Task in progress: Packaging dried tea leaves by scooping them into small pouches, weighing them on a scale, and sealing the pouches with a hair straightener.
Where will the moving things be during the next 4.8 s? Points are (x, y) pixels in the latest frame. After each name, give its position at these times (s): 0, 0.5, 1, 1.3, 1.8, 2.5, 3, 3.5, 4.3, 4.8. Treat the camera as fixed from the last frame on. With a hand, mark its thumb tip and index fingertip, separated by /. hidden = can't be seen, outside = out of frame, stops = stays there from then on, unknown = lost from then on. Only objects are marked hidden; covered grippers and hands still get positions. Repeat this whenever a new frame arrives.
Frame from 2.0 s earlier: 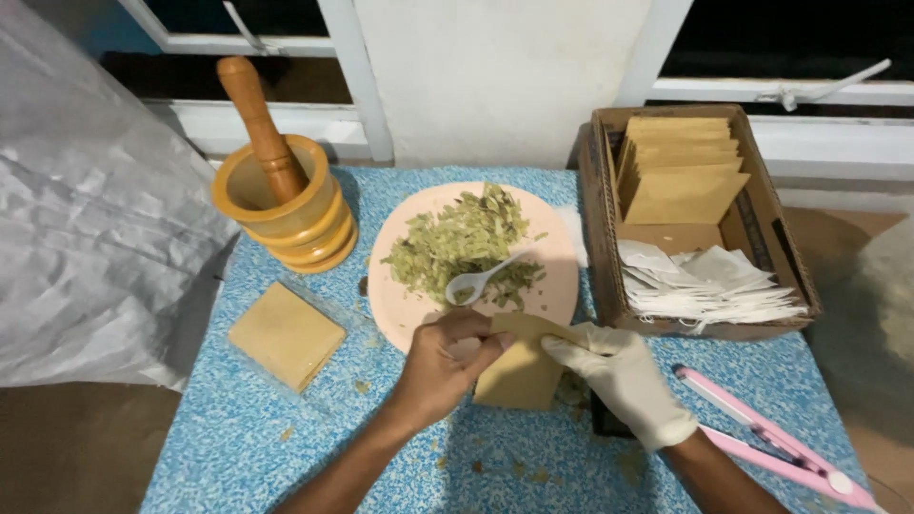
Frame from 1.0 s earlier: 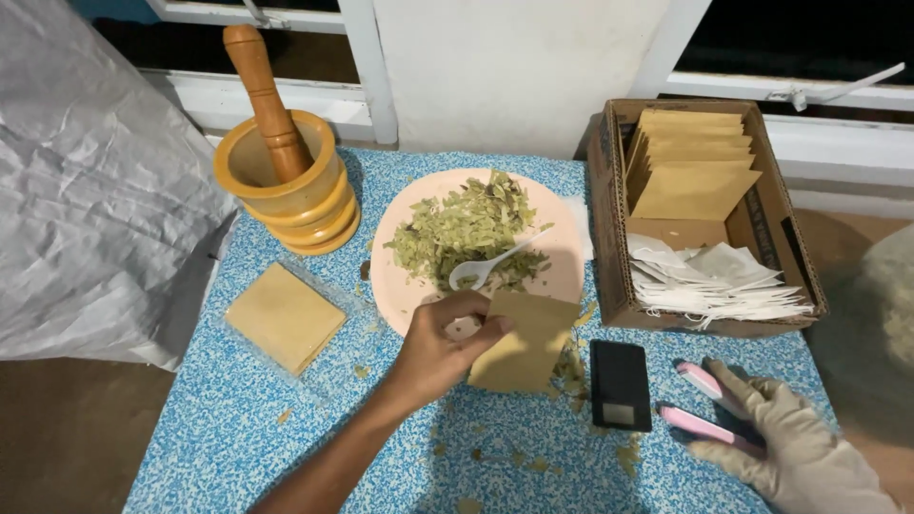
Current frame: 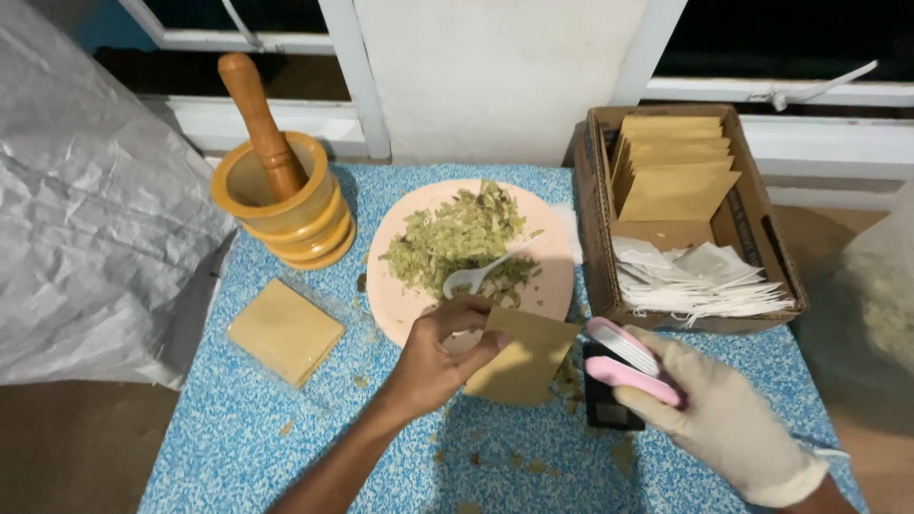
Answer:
brown paper pouch: (521, 357) (512, 371) (515, 382) (524, 386) (524, 387) (526, 388) (535, 380) stops
pink hair straightener: (646, 373) (566, 335) (573, 347) (575, 352) (573, 352) (575, 351) (580, 346) stops
left hand: (504, 339)/(508, 329) (509, 338)/(515, 328) (519, 354)/(519, 341) (521, 357)/(534, 335) (521, 365)/(534, 339) (524, 365)/(534, 345) (527, 362)/(534, 351) (530, 362)/(534, 355) (530, 361)/(539, 344) (525, 361)/(536, 352)
right hand: (622, 400)/(629, 333) (541, 356)/(567, 331) (543, 369)/(532, 312) (546, 375)/(532, 322) (536, 374)/(588, 371) (546, 368)/(537, 350) (556, 353)/(550, 332) (566, 349)/(542, 346) (571, 335)/(545, 333) (557, 359)/(589, 347)

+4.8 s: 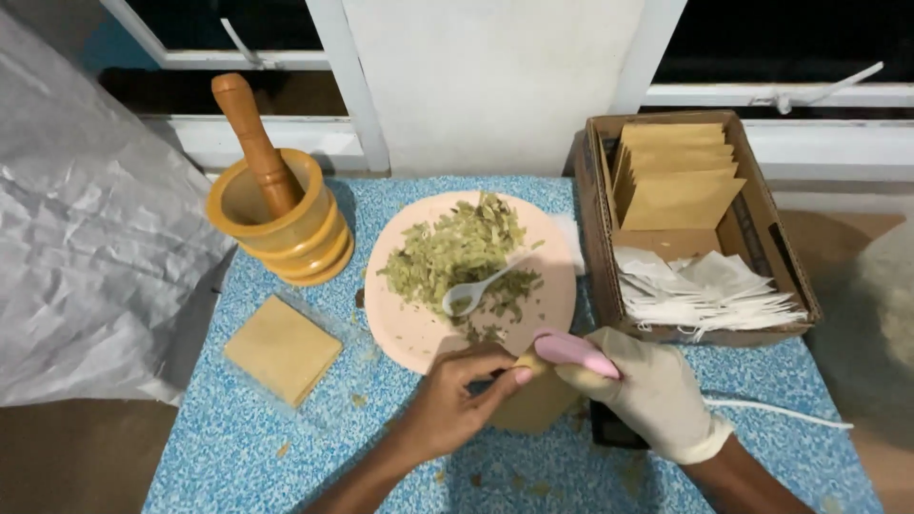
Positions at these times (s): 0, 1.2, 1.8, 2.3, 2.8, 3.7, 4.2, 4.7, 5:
brown paper pouch: (536, 397) (545, 373) stops
pink hair straightener: (588, 357) (598, 340) (607, 332) (602, 334) stops
left hand: (526, 378)/(537, 368) (523, 376)/(519, 367) (523, 388)/(496, 393) (522, 380)/(514, 376) (523, 375)/(517, 368) stops
right hand: (560, 374)/(593, 360) (583, 348)/(600, 352) (584, 345)/(625, 359) (581, 347)/(635, 360) (582, 349)/(628, 359) (582, 349)/(635, 360) (580, 350)/(629, 358) (579, 355)/(612, 355) (581, 348)/(615, 357)

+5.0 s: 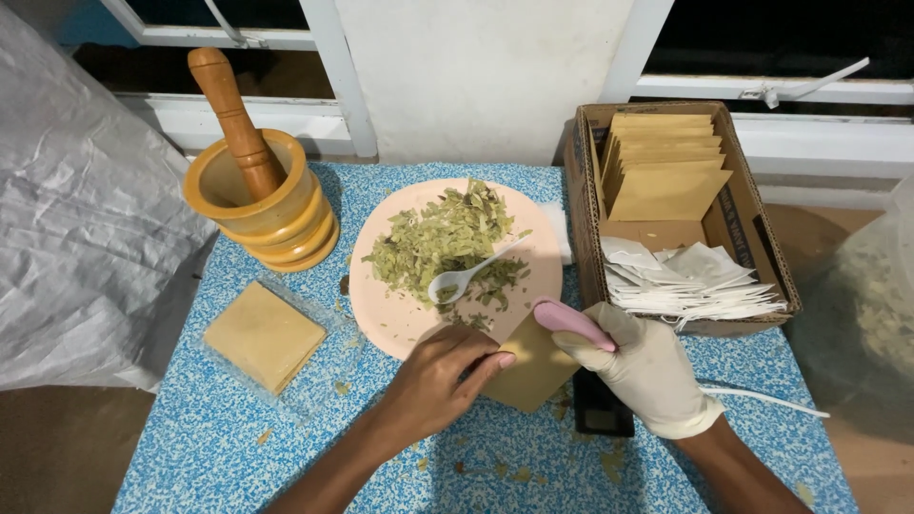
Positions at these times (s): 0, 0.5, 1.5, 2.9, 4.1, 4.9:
right hand: (565, 339)/(599, 348) (563, 337)/(577, 338) (565, 341)/(594, 346) stops

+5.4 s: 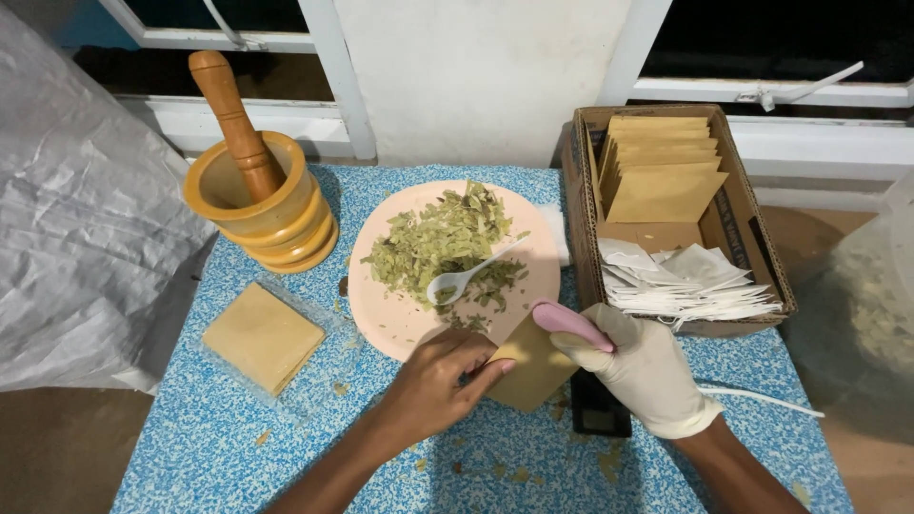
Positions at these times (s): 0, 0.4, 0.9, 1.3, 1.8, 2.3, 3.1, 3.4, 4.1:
left hand: (509, 366)/(508, 358) (510, 368)/(507, 360) (505, 361)/(507, 357) (504, 359)/(509, 355) (503, 360)/(510, 353) (504, 360)/(515, 350) (509, 358)/(500, 360) (505, 355)/(505, 343) (510, 384)/(508, 364)
right hand: (564, 340)/(591, 346) (563, 337)/(597, 350) (564, 347)/(586, 340) (563, 343)/(594, 349) (561, 339)/(621, 349) (565, 343)/(596, 350) (569, 335)/(583, 334) stops

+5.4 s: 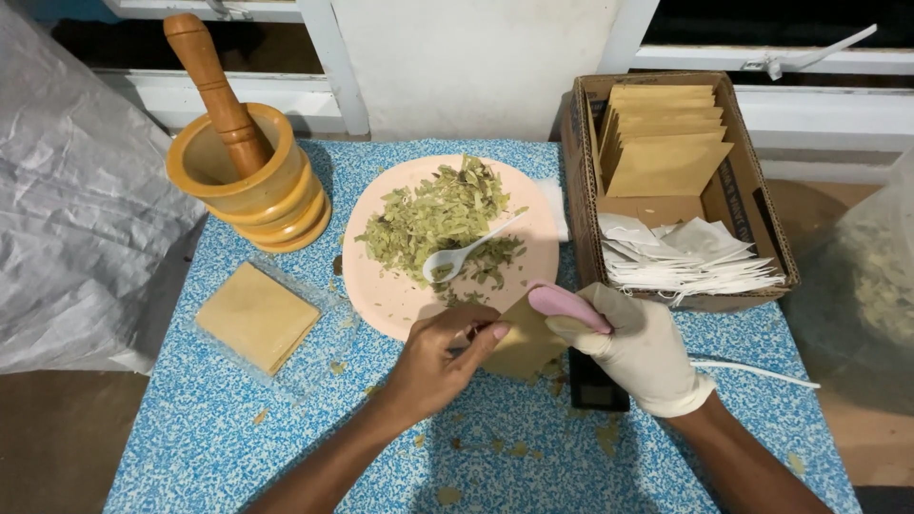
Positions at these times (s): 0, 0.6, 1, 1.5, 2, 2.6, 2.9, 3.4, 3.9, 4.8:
brown paper pouch: (526, 340) (533, 324) (529, 328) (520, 342) (531, 326) (534, 315) stops
pink hair straightener: (580, 310) (592, 297) (585, 302) (572, 314) (591, 297) (597, 290) (600, 290) (601, 289) (606, 283) (605, 283)
left hand: (502, 331)/(503, 332) (493, 323)/(496, 318) (495, 330)/(495, 328) (493, 347)/(493, 344) (495, 322)/(495, 320) (489, 319)/(494, 312) (487, 318)/(492, 314) (488, 316)/(490, 316) (480, 312)/(494, 313) (473, 313)/(496, 314)
right hand: (554, 323)/(571, 317) (571, 311)/(587, 300) (565, 318)/(579, 308) (556, 320)/(574, 315) (572, 311)/(589, 300) (582, 306)/(598, 292) (583, 301)/(599, 289) (584, 298)/(599, 288) (592, 296)/(608, 291) (591, 296)/(605, 289)

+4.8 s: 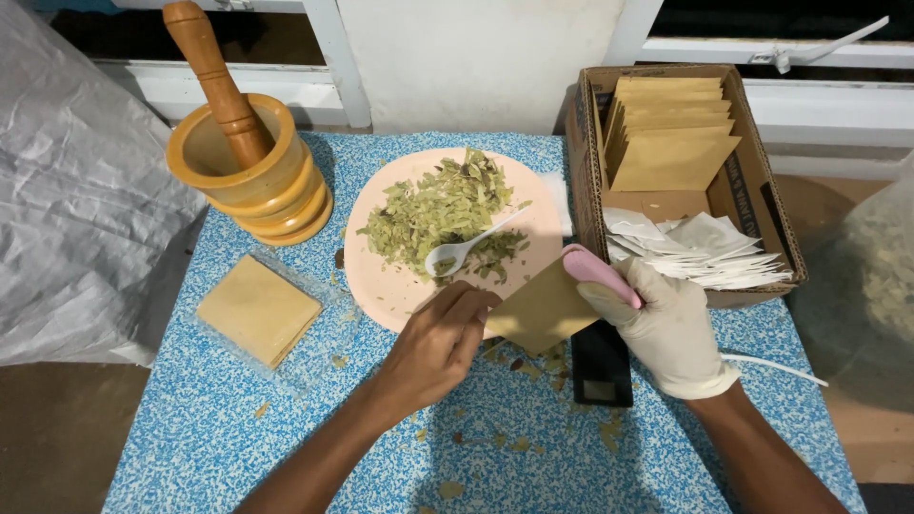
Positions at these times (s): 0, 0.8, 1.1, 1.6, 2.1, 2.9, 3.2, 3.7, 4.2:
brown paper pouch: (543, 310) (520, 350) (513, 342) (513, 321) (510, 319) (489, 293) (495, 307) (505, 308) (501, 315)
pink hair straightener: (610, 278) (572, 316) (581, 311) (682, 364) (691, 360) (738, 387) stops
left hand: (476, 308)/(500, 309) (505, 326)/(507, 323) (497, 315)/(497, 320) (480, 302)/(480, 308) (477, 301)/(480, 304) (450, 276)/(464, 281) (462, 285)/(466, 272) (476, 297)/(475, 266) (467, 290)/(479, 268)
right hand: (595, 291)/(610, 285) (549, 317)/(570, 317) (545, 327)/(568, 318) (660, 400)/(627, 337) (659, 383)/(686, 314) (498, 285)/(497, 256) (516, 299)/(512, 286) (511, 299)/(509, 289) (513, 299)/(511, 280)

